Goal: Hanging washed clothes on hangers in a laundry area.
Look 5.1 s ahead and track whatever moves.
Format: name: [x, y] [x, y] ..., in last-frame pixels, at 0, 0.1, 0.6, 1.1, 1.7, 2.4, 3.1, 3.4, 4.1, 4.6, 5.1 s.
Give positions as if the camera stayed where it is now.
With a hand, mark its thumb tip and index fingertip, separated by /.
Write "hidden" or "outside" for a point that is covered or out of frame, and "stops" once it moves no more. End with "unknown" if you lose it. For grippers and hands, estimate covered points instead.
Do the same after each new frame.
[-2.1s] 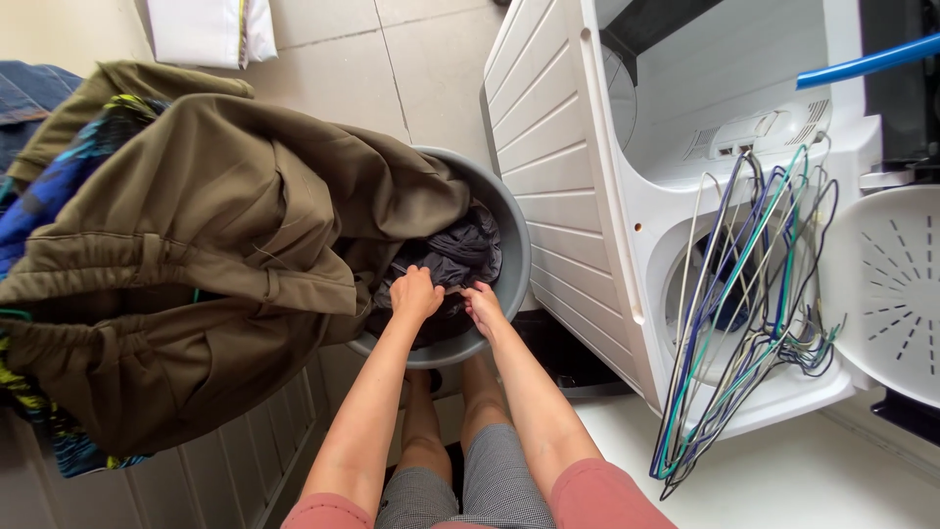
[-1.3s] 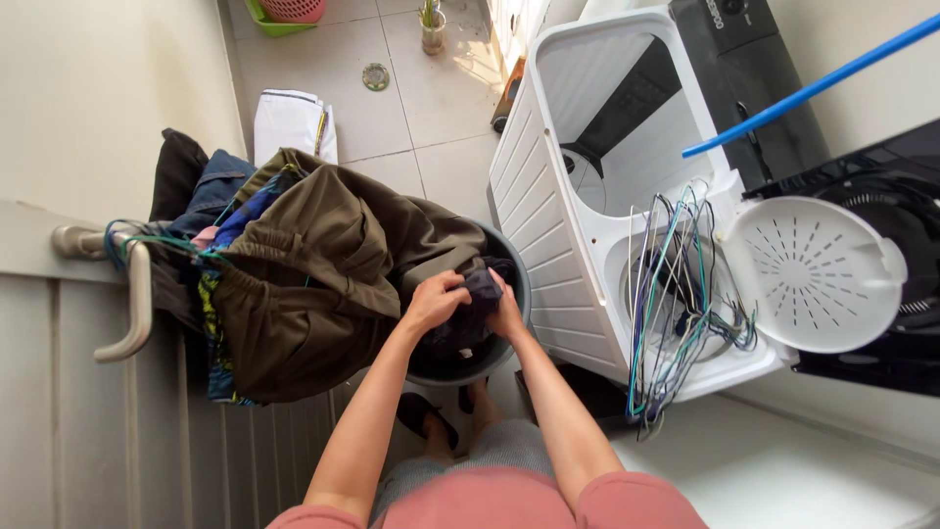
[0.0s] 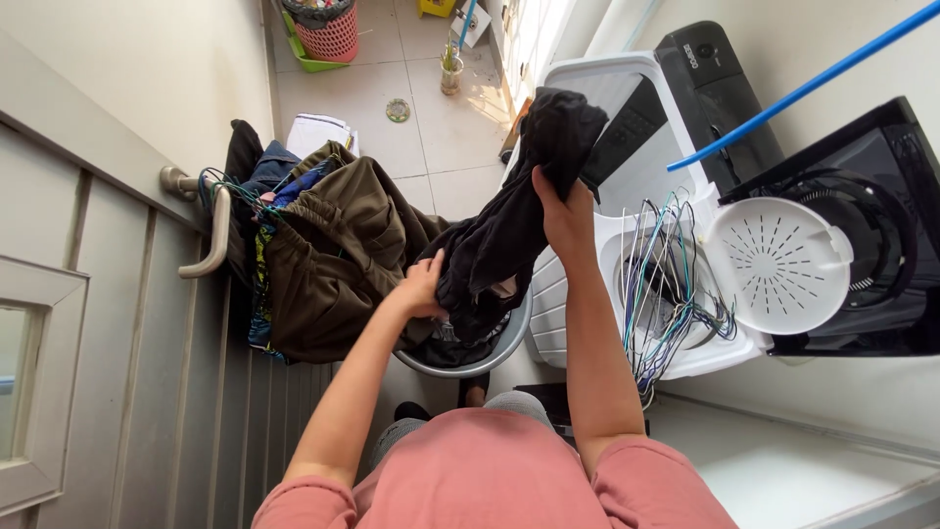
black trousers: [507, 228] [506, 226] [458, 280] [452, 269] [448, 271] [467, 255] [482, 252] [474, 232] [477, 215] [469, 239] [493, 167]
left hand: [443, 310]/[443, 246] [461, 292]/[455, 242] [450, 231]/[448, 229] [439, 244]/[437, 224] [376, 233]/[378, 210] [429, 211]/[417, 206] [470, 196]/[475, 189] [444, 171]/[464, 172] [417, 237]/[370, 160] [461, 215]/[455, 186] [492, 178]/[445, 117]
right hand: [536, 169]/[539, 176] [533, 166]/[534, 172] [474, 262]/[478, 209] [473, 249]/[452, 219] [533, 237]/[505, 231] [524, 205]/[522, 197] [521, 218]/[559, 199] [497, 248]/[516, 262] [491, 191]/[503, 179] [480, 257]/[508, 180] [511, 189]/[553, 113]

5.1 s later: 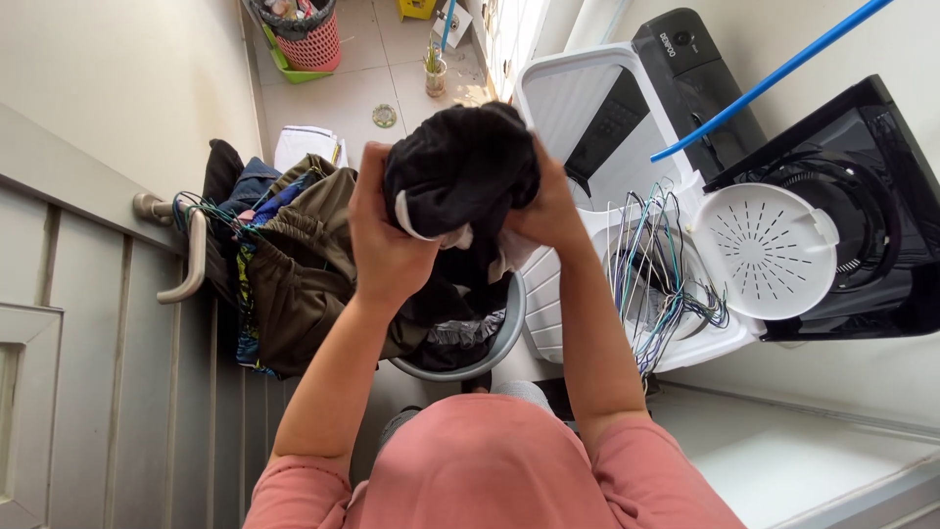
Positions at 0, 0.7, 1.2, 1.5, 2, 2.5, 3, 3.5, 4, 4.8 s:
black trousers: [461, 184] [483, 257] [490, 302] [516, 306] [531, 309] [527, 307] [488, 284] [443, 278] [447, 300] [464, 282]
gray wire hanger: hidden hidden hidden hidden hidden [635, 262] [611, 188] [534, 266] [479, 290] [519, 271]
left hand: [455, 196]/[402, 143] [425, 251]/[422, 235] [522, 258]/[511, 257] [557, 271]/[544, 263] [577, 276]/[565, 268] [561, 268]/[549, 256] [486, 238]/[482, 230] [419, 219]/[408, 217] [456, 260]/[443, 251] [411, 253]/[404, 249]
right hand: [486, 201]/[517, 124] [527, 200]/[535, 203] [602, 241]/[599, 242] [662, 284]/[670, 289] [658, 298]/[660, 302] [657, 259]/[650, 259] [610, 233]/[613, 239] [551, 250]/[551, 250] [456, 286]/[460, 253] [519, 264]/[525, 244]

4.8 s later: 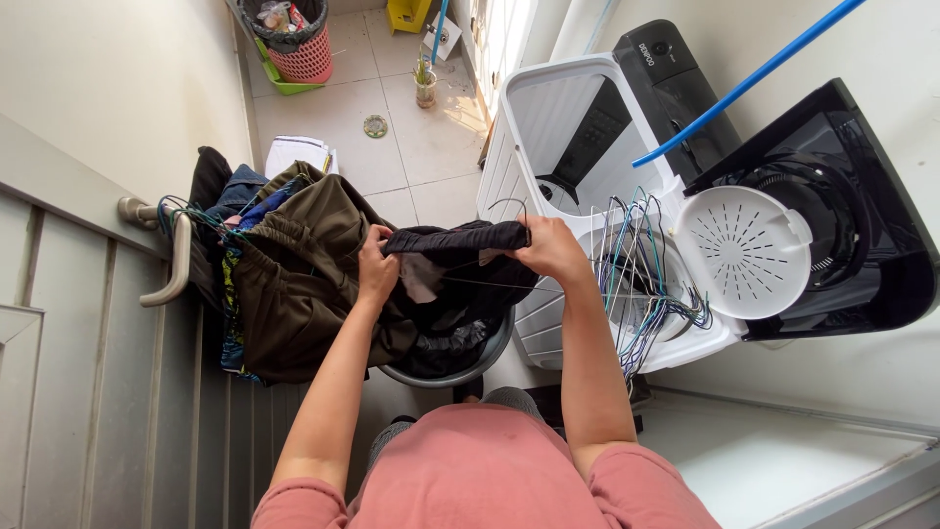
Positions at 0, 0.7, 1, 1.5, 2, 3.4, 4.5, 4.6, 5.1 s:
black trousers: [452, 272] [447, 270] [446, 284] [423, 283] [410, 275] [409, 263] [411, 265] [410, 264] [415, 279]
gray wire hanger: [507, 262] [513, 251] [499, 245] [460, 222] [428, 209] [401, 220] [392, 222] [394, 218] [433, 232]
left hand: [400, 242]/[393, 238] [443, 310]/[424, 263] [467, 268]/[440, 244] [417, 213]/[394, 249] [391, 206]/[373, 241] [371, 231]/[339, 251] [377, 222]/[341, 255] [377, 222]/[340, 255] [394, 247]/[360, 257]
right hand: [507, 254]/[514, 235] [498, 221]/[506, 216] [472, 233]/[480, 222] [550, 208]/[574, 201] [533, 219]/[489, 220] [508, 214]/[517, 210] [478, 215]/[496, 194] [452, 231]/[473, 184] [444, 238]/[445, 224]

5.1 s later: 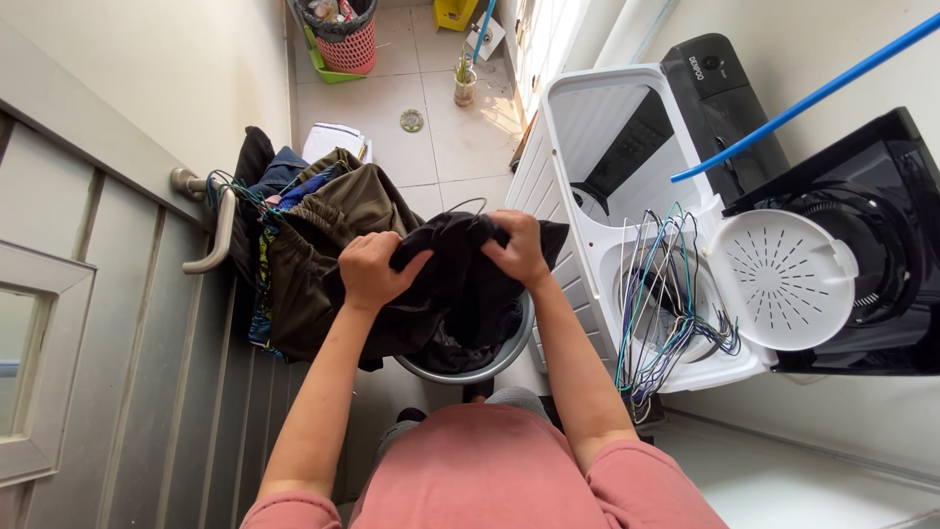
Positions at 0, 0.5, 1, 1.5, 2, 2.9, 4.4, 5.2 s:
black trousers: [445, 279] [428, 269] [396, 258] [361, 287] [365, 291] [345, 282] [325, 280] [325, 280]
gray garment: [467, 336] [467, 336] [467, 336] [467, 336] [467, 336] [467, 336] [458, 303] [454, 309]
gray wire hanger: [467, 235] [454, 214] [329, 194] [274, 232] [277, 236] hidden hidden hidden
left hand: [428, 246]/[394, 252] [377, 272]/[332, 250] [361, 310]/[348, 294] [335, 340]/[324, 336] [349, 348]/[334, 356] [372, 316]/[356, 329] [452, 325]/[451, 295] [446, 334]/[442, 316]
right hand: [477, 241]/[479, 228] [449, 214]/[469, 203] [327, 196]/[359, 185] [268, 239]/[306, 220] [277, 244]/[306, 218] [318, 230]/[332, 208] [470, 315]/[479, 310] [459, 324]/[459, 313]

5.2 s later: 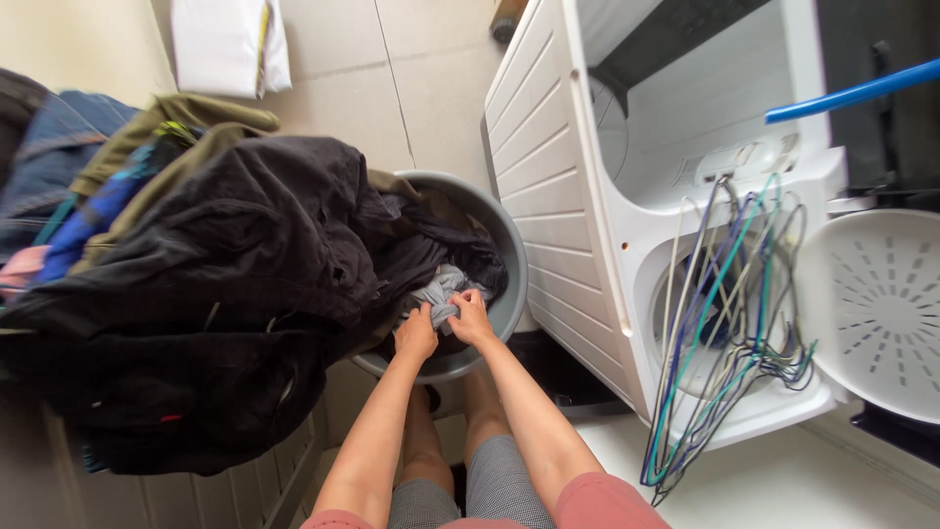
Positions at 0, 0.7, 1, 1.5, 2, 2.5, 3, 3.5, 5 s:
gray garment: [442, 295] [449, 382] [463, 396] [455, 412] [458, 373] [483, 505] [478, 527] [431, 515] outside
left hand: [433, 334]/[426, 309] [465, 353]/[464, 338] [501, 432]/[493, 405] [391, 405]/[384, 381] [411, 403]/[392, 336] [453, 394]/[418, 344] [367, 381]/[365, 374] [381, 331]/[399, 351] [623, 415]/[620, 394]
right hand: [449, 318]/[450, 302] [467, 326]/[456, 312] [487, 353]/[499, 306] [515, 291]/[500, 293] [535, 326]/[513, 316] [569, 401]/[543, 400] [648, 339]/[642, 285] [450, 409]/[448, 383] [664, 404]/[659, 380]

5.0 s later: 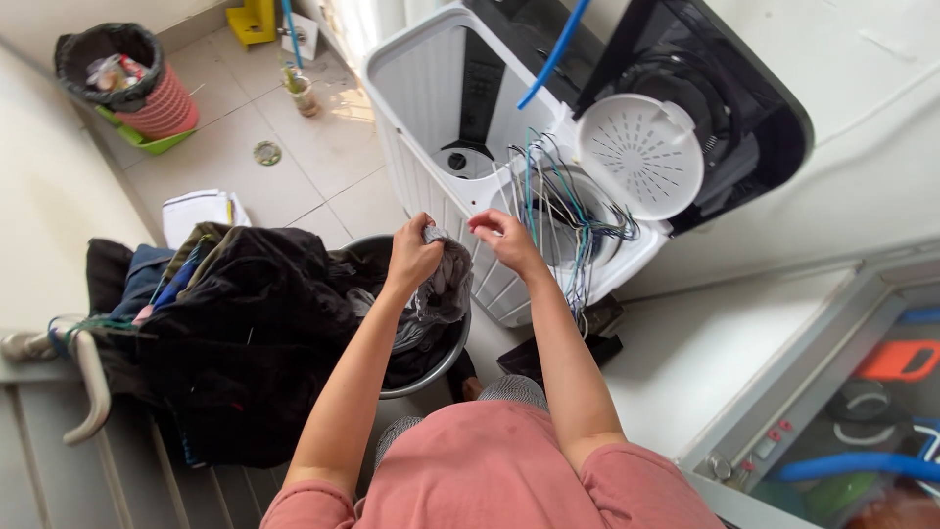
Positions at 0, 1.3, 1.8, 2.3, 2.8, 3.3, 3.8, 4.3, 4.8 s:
gray garment: [438, 282] [479, 275] [475, 276] [399, 268] [379, 281] [357, 262] [383, 283] [347, 284] [331, 299]
black wire hanger: hidden [572, 245] [562, 226] [499, 215] [442, 253] [412, 245] [411, 235] [362, 228] [330, 247]
left hand: [435, 236]/[431, 230] [485, 237]/[484, 230] [477, 235]/[474, 226] [375, 215]/[367, 213] [354, 221]/[336, 223] [367, 234]/[345, 206] [382, 240]/[372, 242] [317, 222]/[305, 265] [281, 235]/[274, 280]
right hand: [476, 238]/[466, 228] [607, 235]/[598, 252] [593, 228]/[592, 242] [539, 185]/[533, 208] [405, 226]/[422, 232] [382, 231]/[380, 218] [393, 224]/[390, 210] [423, 221]/[420, 224] [386, 299]/[382, 295]

